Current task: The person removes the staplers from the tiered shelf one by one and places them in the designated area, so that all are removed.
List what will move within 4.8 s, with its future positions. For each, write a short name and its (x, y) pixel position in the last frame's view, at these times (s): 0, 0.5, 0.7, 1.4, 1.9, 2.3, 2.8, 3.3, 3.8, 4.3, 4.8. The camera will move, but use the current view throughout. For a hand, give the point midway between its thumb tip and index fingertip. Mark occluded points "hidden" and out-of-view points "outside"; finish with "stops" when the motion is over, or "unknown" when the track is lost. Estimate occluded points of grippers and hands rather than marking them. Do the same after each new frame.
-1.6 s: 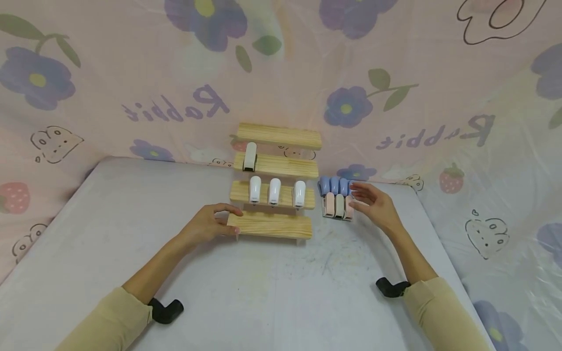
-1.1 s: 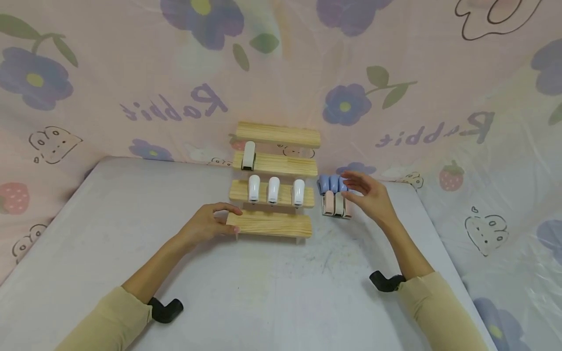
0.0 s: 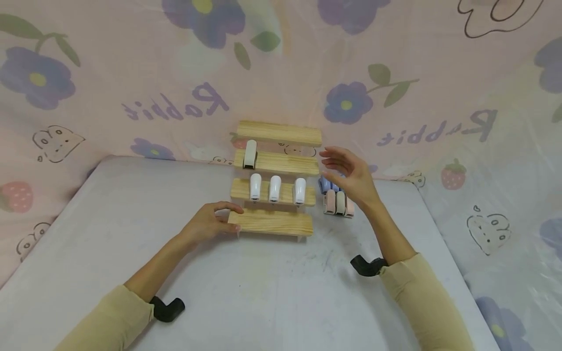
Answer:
cream mini stapler: (250, 154) (250, 154) (250, 154) (250, 154) (250, 154) (249, 155) (249, 155) (254, 151) (265, 151) (282, 152) (299, 156)
right hand: (327, 161) (307, 156) (297, 152) (273, 151) (258, 151) (251, 152) (251, 153) (254, 149) (266, 149) (283, 151) (302, 154)

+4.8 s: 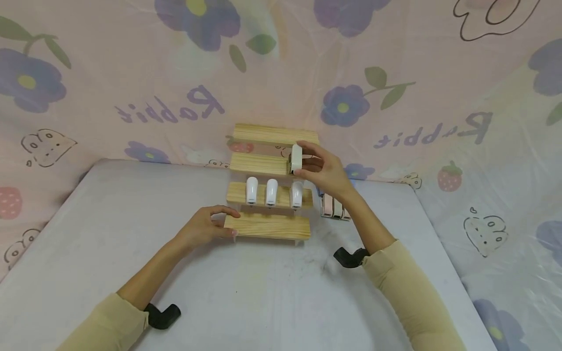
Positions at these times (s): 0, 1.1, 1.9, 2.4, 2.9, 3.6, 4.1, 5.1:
cream mini stapler: (296, 159) (330, 167) (351, 181) (358, 192) (361, 199) (357, 208) stops
right hand: (299, 157) (334, 167) (356, 180) (363, 190) (365, 199) (361, 207) (360, 207) (366, 196)

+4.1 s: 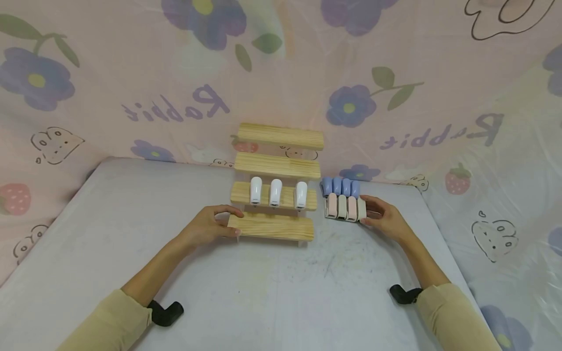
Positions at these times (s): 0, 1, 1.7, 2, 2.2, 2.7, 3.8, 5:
white mini stapler: (301, 195) (301, 195) (301, 195) (301, 195) (301, 195) (301, 195) (301, 195) (328, 202)
right hand: (365, 209) (371, 198) (353, 195) (345, 194) (339, 192) (320, 193) (303, 195) (332, 202)

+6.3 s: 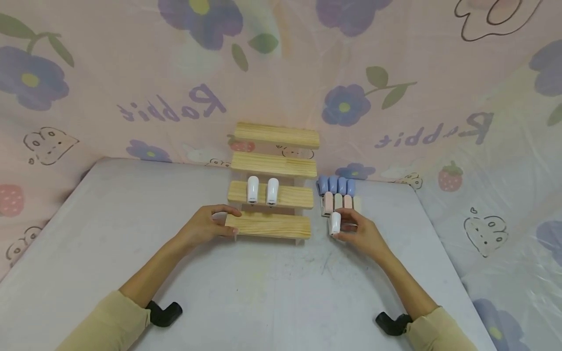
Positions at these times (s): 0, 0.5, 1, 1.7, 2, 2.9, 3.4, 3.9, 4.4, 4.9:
right hand: (339, 224) (338, 227) (340, 225) (344, 205) (338, 201) (308, 195) (292, 193) (279, 191) stops

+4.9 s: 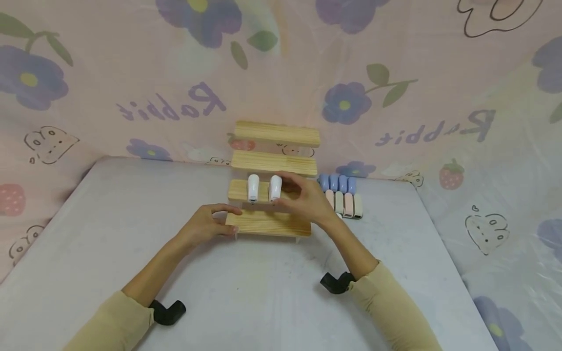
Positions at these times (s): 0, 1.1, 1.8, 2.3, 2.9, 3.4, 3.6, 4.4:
white mini stapler: (275, 188) (304, 195) (325, 200) (339, 207) (348, 218) (347, 223) stops
right hand: (276, 189) (308, 194) (329, 201) (343, 207) (352, 219) (351, 223) stops

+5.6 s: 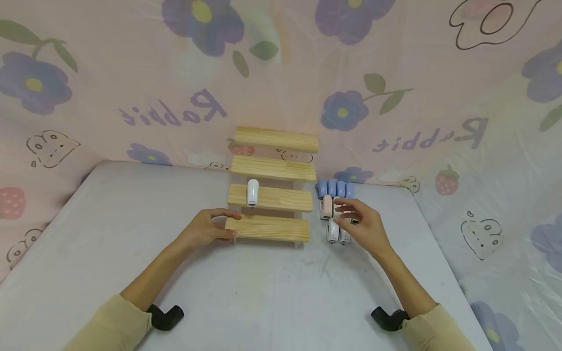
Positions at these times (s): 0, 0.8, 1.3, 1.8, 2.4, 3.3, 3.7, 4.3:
right hand: (338, 212) (308, 205) (293, 202) (277, 198) (261, 193) (254, 193) (254, 193) (265, 193)

